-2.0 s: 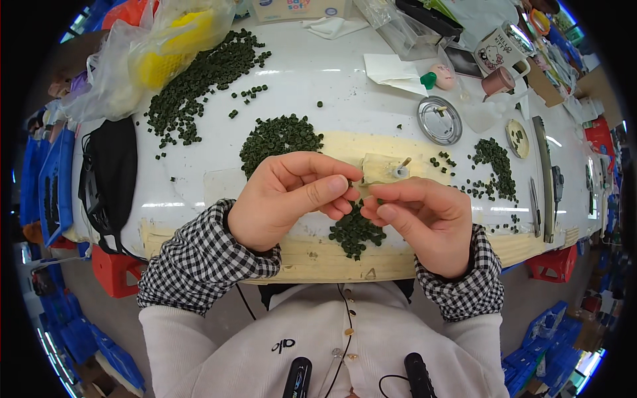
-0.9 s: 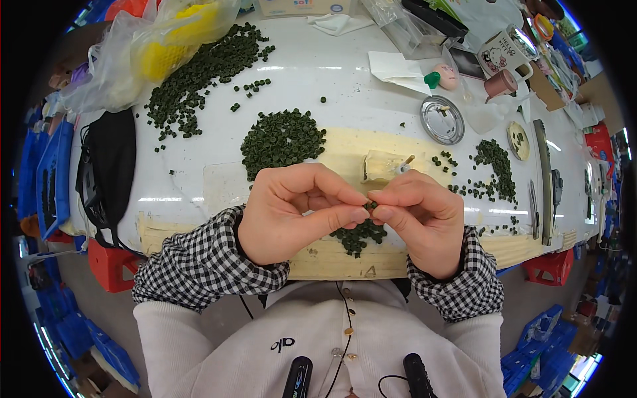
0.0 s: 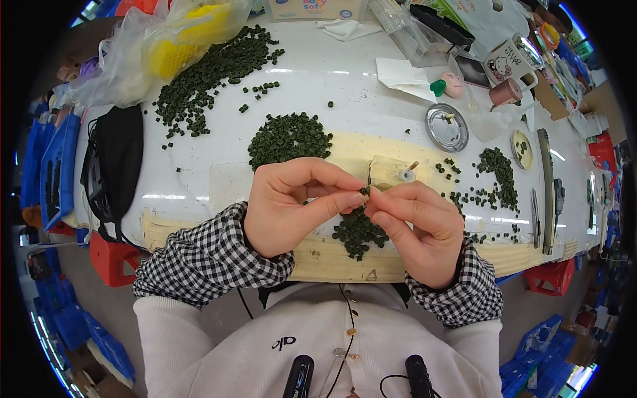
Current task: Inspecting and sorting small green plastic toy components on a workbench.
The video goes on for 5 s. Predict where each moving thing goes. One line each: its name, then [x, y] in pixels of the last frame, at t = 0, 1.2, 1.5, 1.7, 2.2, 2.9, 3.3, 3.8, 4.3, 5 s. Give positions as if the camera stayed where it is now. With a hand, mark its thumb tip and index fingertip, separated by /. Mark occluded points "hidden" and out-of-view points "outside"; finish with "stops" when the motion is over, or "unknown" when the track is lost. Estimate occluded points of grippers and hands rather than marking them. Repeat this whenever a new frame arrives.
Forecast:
wooden-handled needle tool: [412, 166] [412, 166] [412, 166] [412, 166] [412, 166] [412, 166] [412, 166] [410, 164] [398, 203] [401, 198]
small green plastic wheel: [364, 192] [365, 196] [365, 194] [364, 197] [370, 207] [369, 213] [369, 208] [364, 197] [366, 203] [367, 204]
left hand: [349, 201]/[355, 187] [349, 200]/[353, 192] [346, 201]/[356, 188] [347, 201]/[354, 192] [351, 213]/[357, 202] [352, 218]/[357, 208] [351, 215]/[358, 203] [346, 205]/[355, 195] stops
right hand: [376, 219]/[369, 194] [380, 222]/[372, 197] [379, 221]/[368, 193] [378, 223]/[365, 195] [380, 217]/[377, 200] [382, 219]/[378, 206] [382, 215]/[378, 203] [416, 171]/[421, 160] [397, 201]/[408, 186] [402, 198]/[403, 193]

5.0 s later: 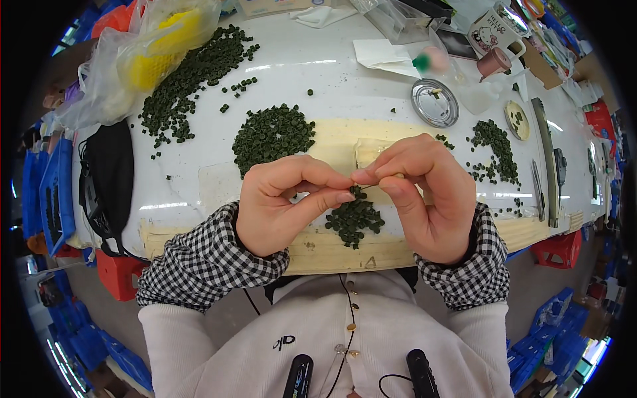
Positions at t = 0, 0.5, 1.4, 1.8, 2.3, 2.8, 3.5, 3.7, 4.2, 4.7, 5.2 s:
wooden-handled needle tool: [386, 180] [399, 149] [394, 146] stops
small green plastic wheel: [354, 190] [350, 184] [350, 184] [350, 185] [351, 186] [351, 188] [352, 185] [351, 185] [350, 184] [354, 205] hidden
right hand: [386, 180]/[387, 174] [407, 152]/[412, 141] [372, 209]/[354, 181] [376, 207]/[353, 180] [374, 207]/[353, 178] [371, 213]/[354, 180] [371, 211]/[355, 178] [371, 211]/[355, 178] [368, 209]/[354, 177] [432, 211]/[434, 202] [425, 204]/[426, 195]

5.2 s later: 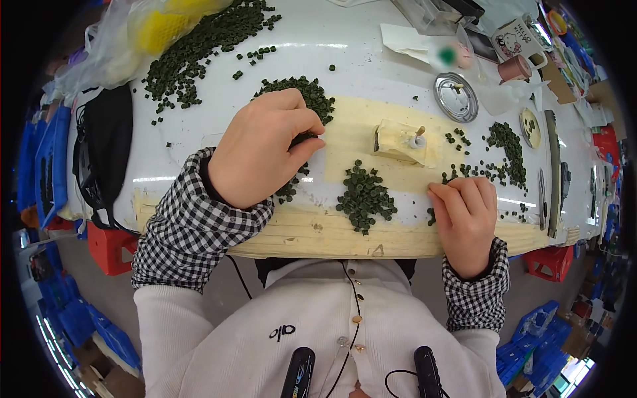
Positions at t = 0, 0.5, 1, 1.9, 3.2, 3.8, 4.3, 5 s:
wooden-handled needle tool: [420, 131] [420, 131] [420, 131] [420, 131] [420, 131] [420, 131] [420, 131] [461, 155]
small green plastic wheel: hidden [339, 128] [365, 162] [371, 170] [367, 156] [364, 158] [364, 153] [370, 163]
tiny green plastic cap: hidden [438, 191] [395, 169] [378, 168] hidden hidden hidden hidden
left hand: [311, 141]/[312, 129] [328, 135]/[331, 129] [350, 161]/[362, 150] [352, 178]/[354, 163] [345, 164]/[358, 147] [346, 168]/[358, 154] [342, 161]/[352, 148] [350, 171]/[361, 157]
right hand: [437, 196]/[441, 188] [445, 196]/[453, 186] [400, 178]/[395, 159] [384, 179]/[380, 162] [378, 187]/[369, 157] [379, 186]/[366, 159] [426, 163]/[432, 134] [461, 152]/[475, 147]

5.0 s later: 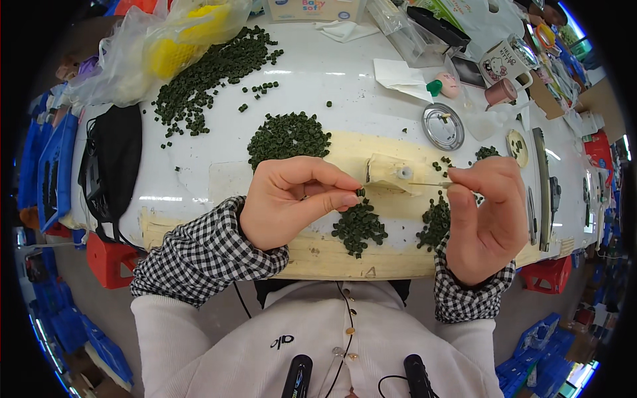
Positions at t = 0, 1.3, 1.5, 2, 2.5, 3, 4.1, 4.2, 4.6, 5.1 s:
wooden-handled needle tool: [436, 184] [405, 165] stops
tiny green plastic cap: hidden hidden hidden hidden hidden [418, 214] [377, 202] [377, 202] [377, 202] [371, 204]
left hand: [342, 200]/[352, 188] [339, 199]/[350, 185] [337, 194]/[349, 179] [335, 194]/[347, 179] [343, 208]/[355, 197] [328, 177]/[335, 167] [347, 198]/[359, 195] [348, 197]/[360, 194] [347, 201]/[358, 189] [347, 211]/[357, 200]
right hand: [438, 181]/[451, 175] [414, 166]/[422, 155] [391, 203]/[392, 184] [374, 216]/[363, 183] [413, 206]/[409, 179] [429, 221]/[433, 216] [382, 212]/[375, 193] [382, 210]/[375, 191] [381, 214]/[373, 195] [375, 215]/[373, 200]

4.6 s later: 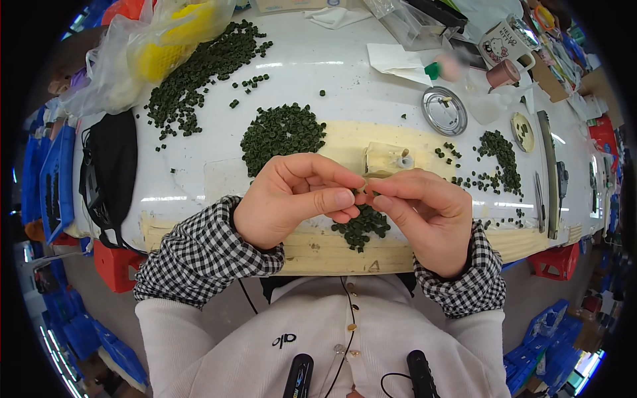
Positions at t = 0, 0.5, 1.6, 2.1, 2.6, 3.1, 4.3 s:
left hand: [343, 194]/[355, 180] [344, 204]/[354, 192] [333, 179]/[344, 181] [341, 198]/[353, 182] [340, 184]/[351, 180] [331, 191]/[346, 178] [332, 189]/[348, 180]
right hand: [380, 206]/[371, 186] [374, 208]/[372, 192] [368, 209]/[356, 183] [374, 211]/[363, 184] [373, 209]/[358, 183] [372, 212]/[360, 185] [371, 216]/[357, 187]

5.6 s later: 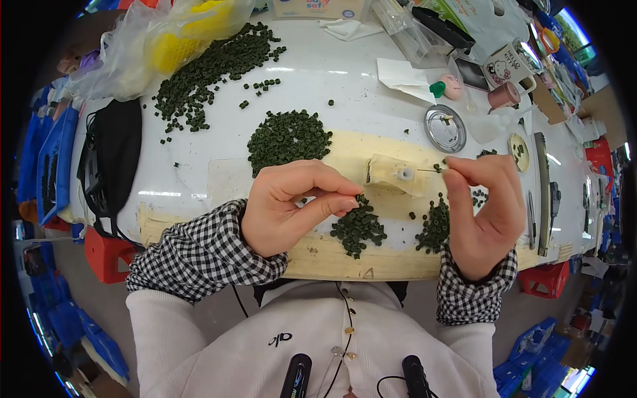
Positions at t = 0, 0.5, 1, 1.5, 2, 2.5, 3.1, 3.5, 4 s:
wooden-handled needle tool: [436, 171] [390, 204] [398, 202] [412, 165] stops
small green plastic wheel: [359, 198] [364, 208] [364, 206] [361, 202] [359, 197] [358, 200] [362, 218] hidden hidden
left hand: [341, 201]/[354, 193] [342, 209]/[355, 202] [343, 208]/[356, 199] [341, 206]/[354, 197] [340, 201]/[354, 191] [338, 203]/[354, 195] [348, 220]/[361, 211] [314, 161]/[320, 153] [323, 157]/[324, 148]
right hand: [447, 174]/[456, 164] [399, 205]/[402, 189] [415, 198]/[414, 186] [422, 170]/[429, 156] [376, 230]/[367, 196] [375, 229]/[364, 199] [424, 219]/[427, 210] [421, 221]/[421, 210] [406, 222]/[407, 211]

